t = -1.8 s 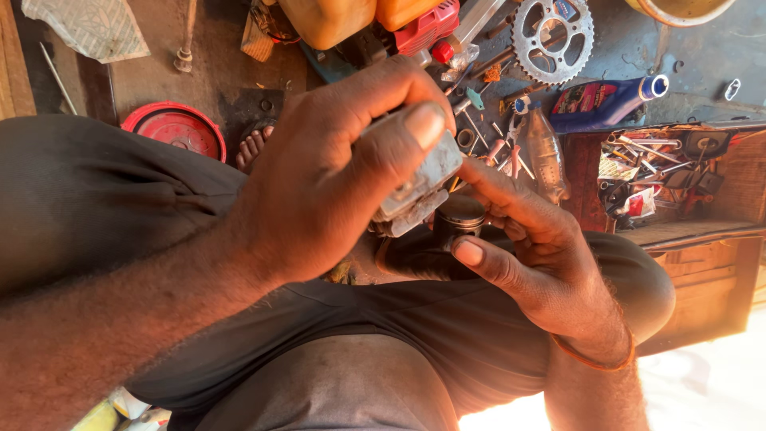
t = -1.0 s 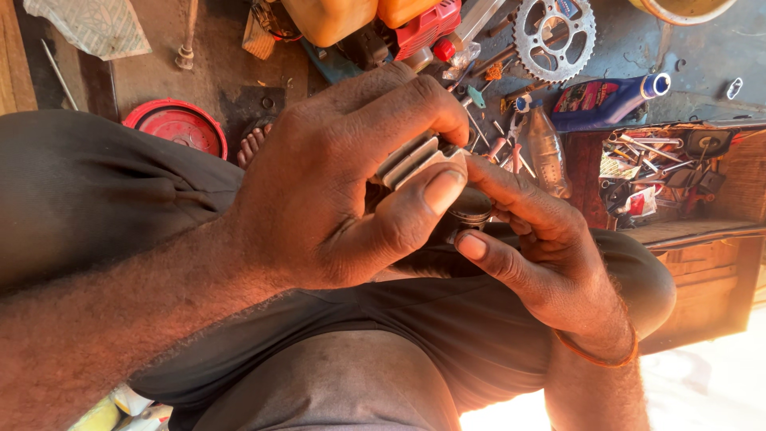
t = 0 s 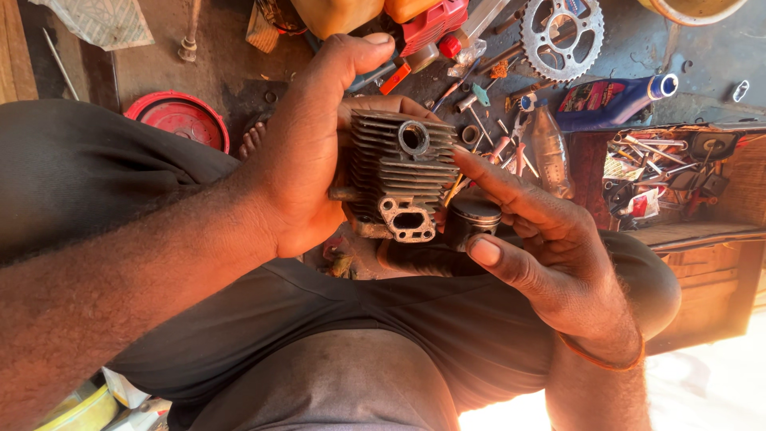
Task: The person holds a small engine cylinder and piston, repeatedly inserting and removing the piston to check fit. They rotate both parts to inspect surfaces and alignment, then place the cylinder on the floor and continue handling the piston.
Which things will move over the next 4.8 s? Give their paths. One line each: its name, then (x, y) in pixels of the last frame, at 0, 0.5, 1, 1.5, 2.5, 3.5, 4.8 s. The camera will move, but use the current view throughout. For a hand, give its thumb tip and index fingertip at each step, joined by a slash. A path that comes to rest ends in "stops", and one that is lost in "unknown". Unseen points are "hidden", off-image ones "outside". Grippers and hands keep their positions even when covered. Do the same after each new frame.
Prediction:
finned metal engine cylinder: (399, 172) (399, 172) (414, 112) (435, 106) (448, 114) (460, 113) (434, 148)
small metal piston: (472, 223) (472, 222) (498, 184) (488, 150) (493, 156) (496, 158) (490, 170)
left hand: (371, 45)/(434, 134) (371, 53)/(433, 132) (415, 31)/(443, 62) (414, 27)/(453, 78) (428, 37)/(459, 75) (448, 46)/(440, 77) (415, 89)/(426, 169)
right hand: (474, 252)/(462, 161) (472, 252)/(461, 159) (482, 209)/(524, 155) (456, 180)/(527, 144) (458, 173)/(521, 128) (457, 172)/(519, 128) (468, 193)/(513, 141)

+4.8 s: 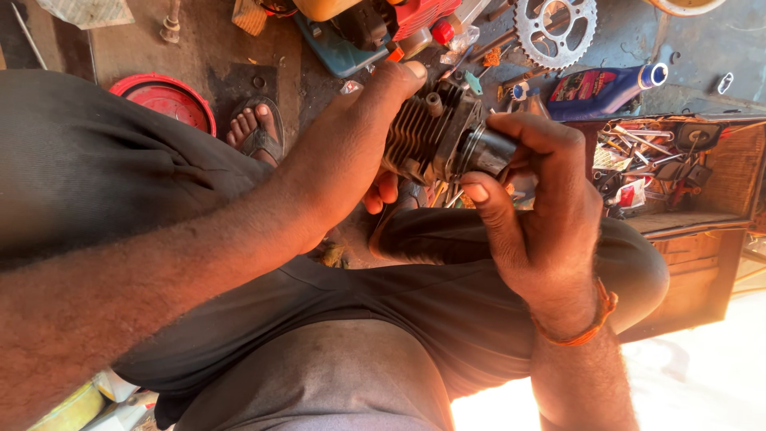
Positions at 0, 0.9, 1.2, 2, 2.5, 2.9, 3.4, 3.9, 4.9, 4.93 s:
finned metal engine cylinder: (431, 132) (425, 136) (430, 152) (451, 184) (454, 120) (435, 130) (453, 132) (457, 47) (472, 41) (475, 43)
small metal piston: (487, 153) (477, 172) (469, 194) (496, 194) (498, 145) (485, 161) (491, 117) (497, 73) hidden hidden
left hand: (412, 69)/(422, 153) (412, 75)/(394, 127) (418, 94)/(398, 155) (424, 120)/(420, 194) (447, 66)/(425, 104) (421, 71)/(397, 137) (446, 105)/(438, 94) outside outside/(432, 24) outside/(435, 16)
right hand: (465, 177)/(511, 125) (439, 196)/(492, 149) (435, 208)/(489, 163) (494, 193)/(519, 180) (546, 112)/(512, 131) (475, 203)/(516, 135) (492, 138)/(496, 135) (555, 54)/(502, 56) outside/(510, 37) outside/(505, 33)

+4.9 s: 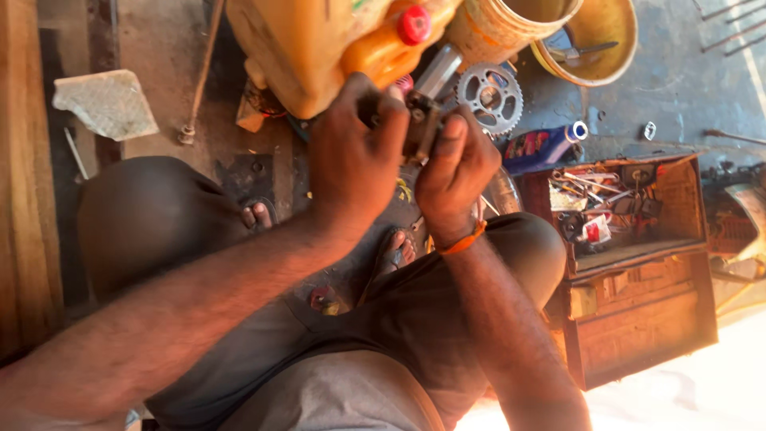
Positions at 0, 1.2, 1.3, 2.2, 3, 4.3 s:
finned metal engine cylinder: (413, 126) (377, 132) (375, 126) (287, 93) (320, 122) (324, 95)
small metal piston: hidden (412, 135) (408, 133) (303, 96) (345, 146) (358, 135)
pink-handled pliers: (468, 191) (468, 191) (468, 191) (468, 191) hidden (393, 202)
left hand: (400, 86)/(384, 111) (376, 84)/(390, 128) (368, 76)/(383, 115) (258, 84)/(283, 85) (320, 69)/(324, 75) (342, 51)/(328, 50)
right hand: (457, 93)/(435, 117) (468, 118)/(410, 154) (471, 120)/(414, 154) (432, 208)/(444, 204) (453, 130)/(447, 133) (413, 259)/(387, 235)

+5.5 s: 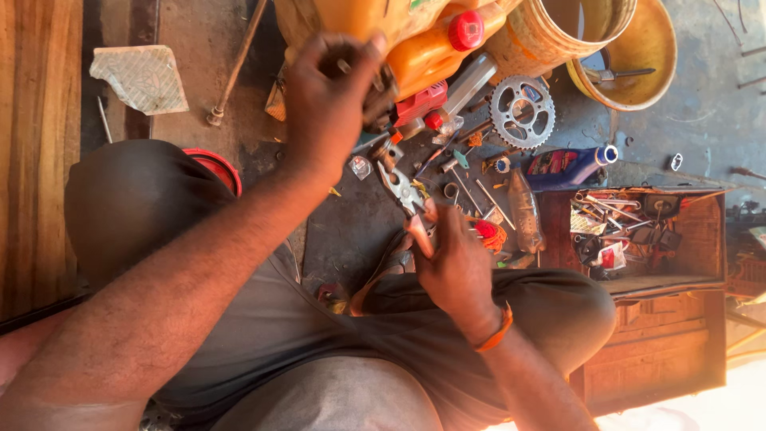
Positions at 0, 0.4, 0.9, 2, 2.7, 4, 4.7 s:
finned metal engine cylinder: (365, 86) (360, 121) (358, 198) (376, 188) (391, 203) (348, 99) (350, 92)
small metal piston: (387, 153) (404, 175) (411, 169) (416, 136) (444, 159) (526, 127) (508, 125)
pink-handled pliers: (409, 204) (432, 221) (440, 227) hidden hidden (460, 213) (460, 213)
left hand: (385, 25)/(373, 44) (356, 17)/(393, 81) (406, 203)/(425, 161) (426, 106)/(426, 157) (418, 137)/(439, 161) (319, 47)/(350, 59) (335, 48)/(351, 67)
right hand: (411, 227)/(431, 203) (418, 280)/(406, 256) (431, 280)/(404, 248) (435, 173)/(448, 169) (425, 178)/(458, 132) (527, 145)/(546, 120) (522, 141)/(524, 116)

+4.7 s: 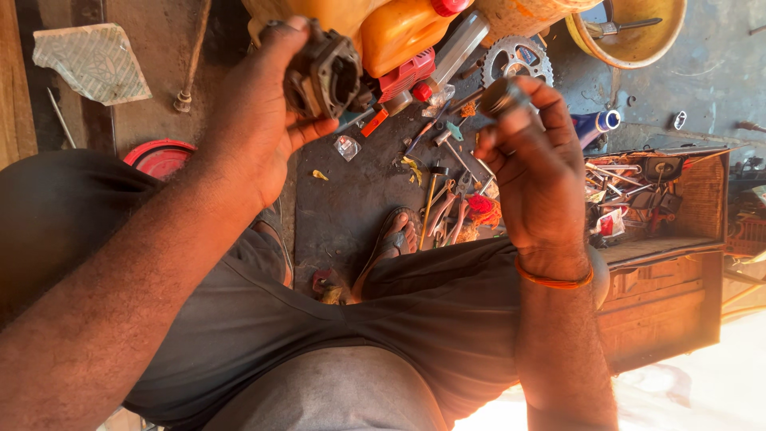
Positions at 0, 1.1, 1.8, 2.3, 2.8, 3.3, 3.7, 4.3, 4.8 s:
finned metal engine cylinder: (323, 72) (318, 74) (336, 89) (377, 108) (407, 121) (408, 126) (412, 119) (410, 152) (408, 151)
small metal piston: (503, 101) (457, 133) (442, 138) (460, 163) (460, 171) (461, 175) (469, 172) (435, 205) (430, 203)
left hand: (299, 22)/(322, 42) (292, 25)/(312, 38) (318, 47)/(330, 54) (384, 113)/(388, 58) (390, 156)/(414, 51) (392, 174)/(427, 69) (411, 152)/(424, 52) (430, 129)/(411, 137) (436, 150)/(421, 125)
right hand: (518, 119)/(520, 88) (504, 122)/(446, 134) (480, 118)/(423, 144) (434, 152)/(432, 133) (407, 178)/(441, 105) (405, 179)/(454, 103) (431, 169)/(448, 116) (457, 133)/(403, 195) (460, 136)/(399, 171)

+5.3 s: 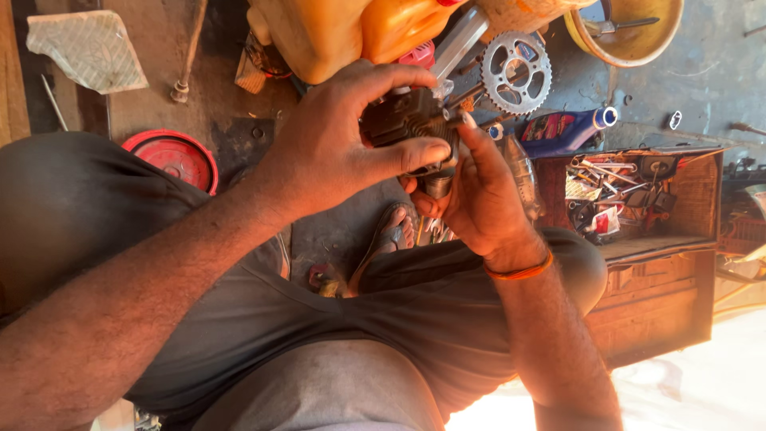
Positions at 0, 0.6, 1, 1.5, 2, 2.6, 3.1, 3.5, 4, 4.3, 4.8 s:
finned metal engine cylinder: (409, 126) (411, 137) (361, 108) (386, 135) (364, 108) (347, 113) (356, 113) (395, 109) (392, 118) stops
small metal piston: (436, 183) (437, 184) (473, 198) (405, 210) (395, 207) (382, 204) (384, 199) (436, 224) (414, 222) (424, 215) (432, 200)
left hand: (440, 159)/(428, 84) (417, 114)/(414, 103) (325, 51)/(374, 58) (377, 96)/(405, 98) (333, 36)/(401, 64) (327, 77)/(370, 78) (332, 86)/(374, 80) (361, 98)/(406, 78) (375, 92)/(399, 85) (390, 86)/(391, 95) (414, 100)/(396, 104)
right hand: (472, 122)/(413, 145) (471, 121)/(413, 167) (436, 182)/(440, 149) (386, 201)/(387, 174) (472, 202)/(455, 195) (354, 218)/(358, 149) (363, 212)/(360, 154) (425, 201)/(395, 140) (392, 197)/(376, 139) (410, 188)/(381, 137) (424, 170)/(398, 134)

